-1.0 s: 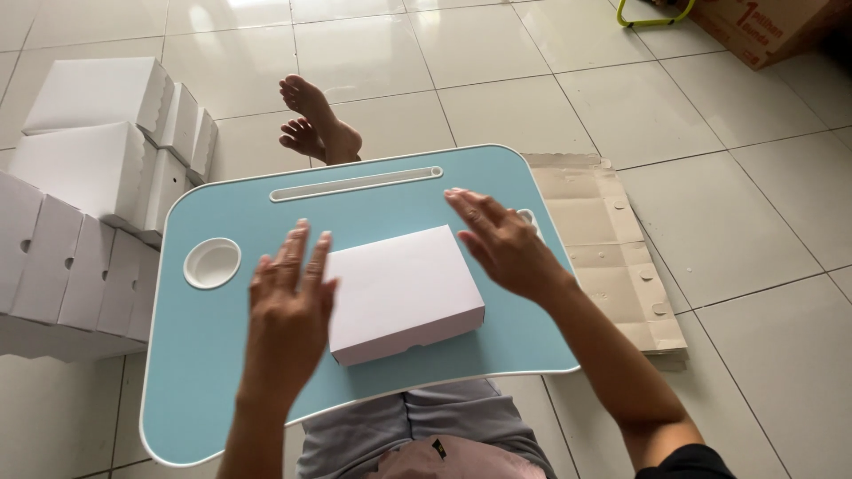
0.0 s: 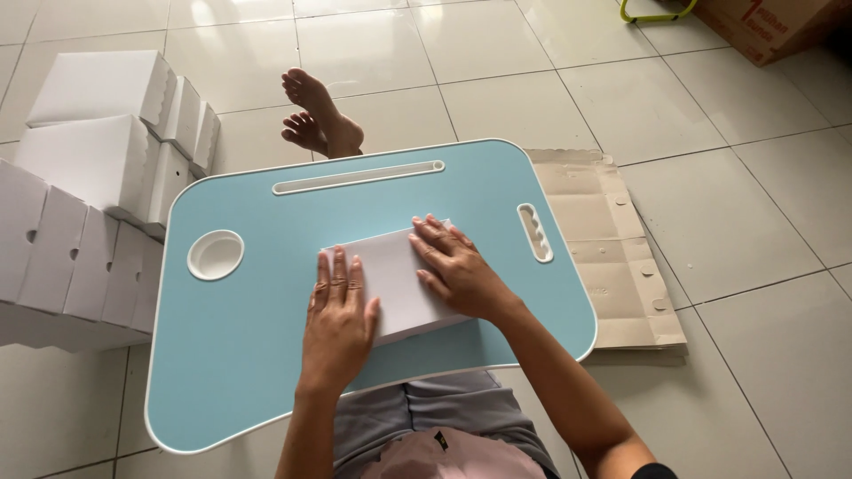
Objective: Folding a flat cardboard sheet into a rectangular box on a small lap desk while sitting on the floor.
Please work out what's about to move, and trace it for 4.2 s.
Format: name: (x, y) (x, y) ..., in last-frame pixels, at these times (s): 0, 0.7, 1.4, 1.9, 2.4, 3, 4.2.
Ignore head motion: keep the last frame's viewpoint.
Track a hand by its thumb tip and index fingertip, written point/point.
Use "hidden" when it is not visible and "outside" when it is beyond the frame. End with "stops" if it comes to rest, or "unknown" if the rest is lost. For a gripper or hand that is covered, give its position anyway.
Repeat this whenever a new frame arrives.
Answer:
white folded cardboard box: (395, 283) (310, 333) (146, 411) outside outside outside outside
left hand: (376, 301)/(358, 260) (256, 382)/(217, 350) (112, 478)/outside outside outside outside (461, 214)/(444, 185)
right hand: (416, 273)/(406, 238) (385, 335)/(381, 283) (238, 352)/(212, 322) (293, 296)/(270, 274) (295, 298)/(271, 276) (296, 298)/(272, 277) (546, 166)/(548, 165)

